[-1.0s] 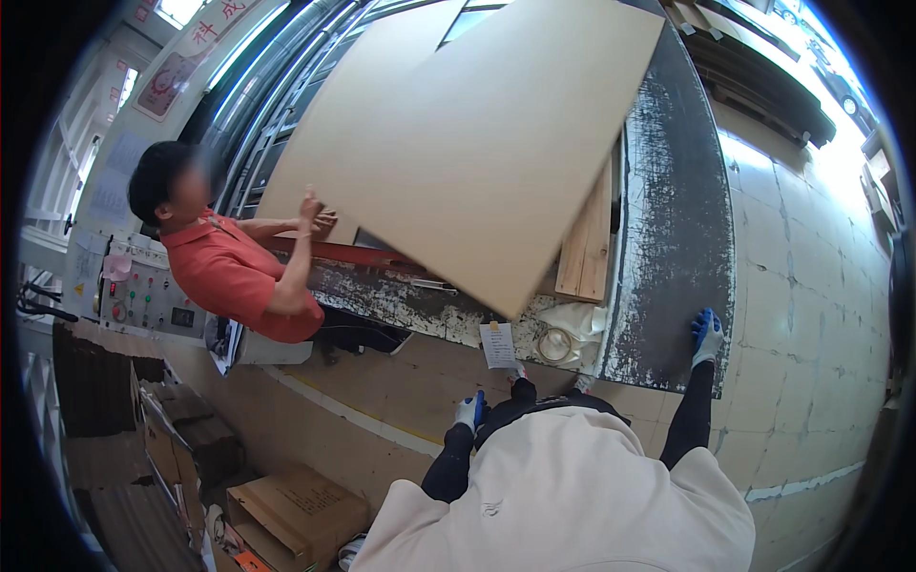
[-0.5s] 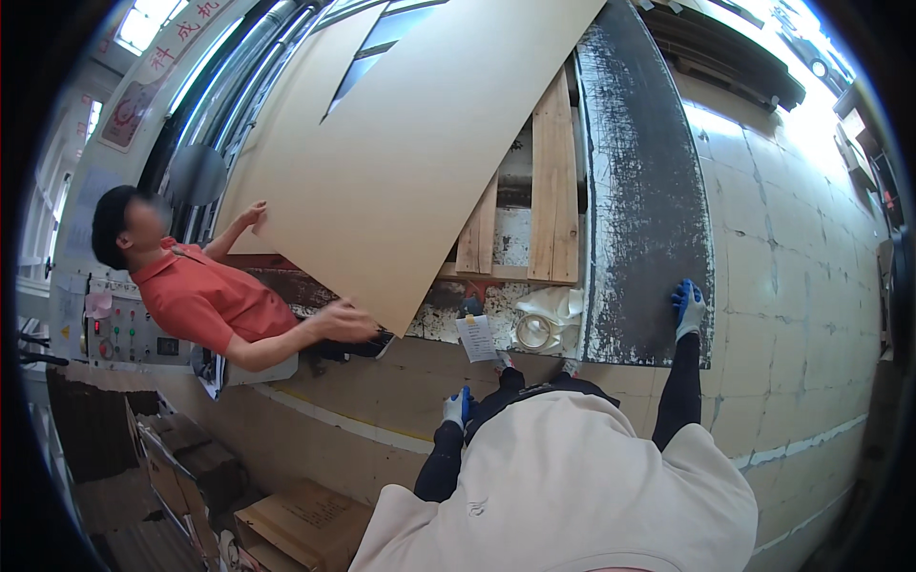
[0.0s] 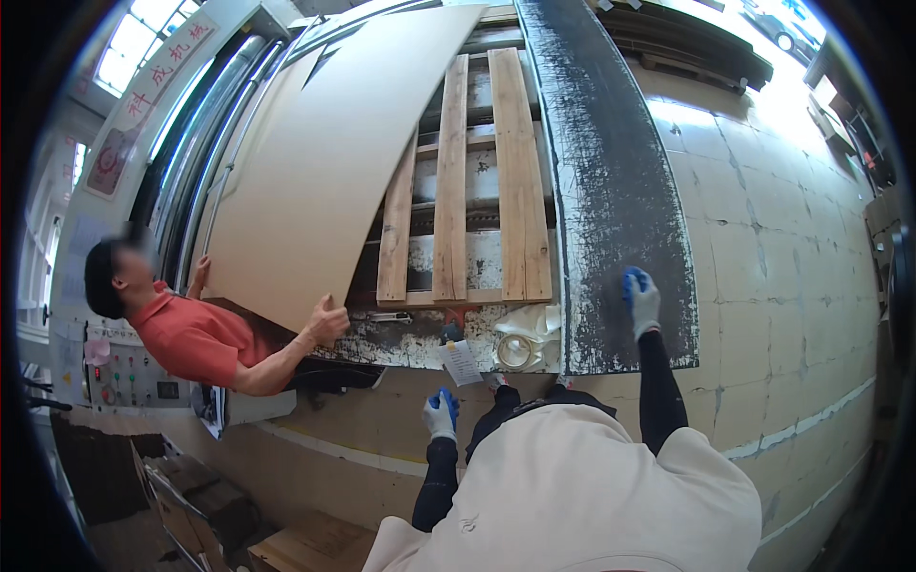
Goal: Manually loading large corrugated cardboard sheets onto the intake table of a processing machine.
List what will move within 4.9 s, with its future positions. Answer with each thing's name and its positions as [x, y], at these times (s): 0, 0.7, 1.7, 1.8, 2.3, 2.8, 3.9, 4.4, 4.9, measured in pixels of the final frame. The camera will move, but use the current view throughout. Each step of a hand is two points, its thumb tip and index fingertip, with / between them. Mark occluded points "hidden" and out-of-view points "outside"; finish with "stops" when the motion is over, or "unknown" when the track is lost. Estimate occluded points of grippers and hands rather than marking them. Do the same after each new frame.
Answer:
three-slat wooden pallet: [454, 174] [432, 160] [439, 174] [437, 175] [447, 187] stops
left hand: [443, 390]/[447, 396] [468, 269]/[437, 263] [466, 262]/[435, 253] [454, 273]/[429, 264] [471, 440]/[474, 446] [479, 452]/[480, 456] [459, 494]/[466, 497] [442, 500]/[449, 504] [425, 476]/[431, 481]
right hand: [628, 274]/[628, 269] [505, 243]/[503, 230] [504, 241]/[498, 223] [510, 263]/[502, 242] [606, 353]/[601, 344] [629, 327]/[623, 320] [449, 322]/[444, 335] [440, 311]/[430, 311] [423, 320]/[416, 330]

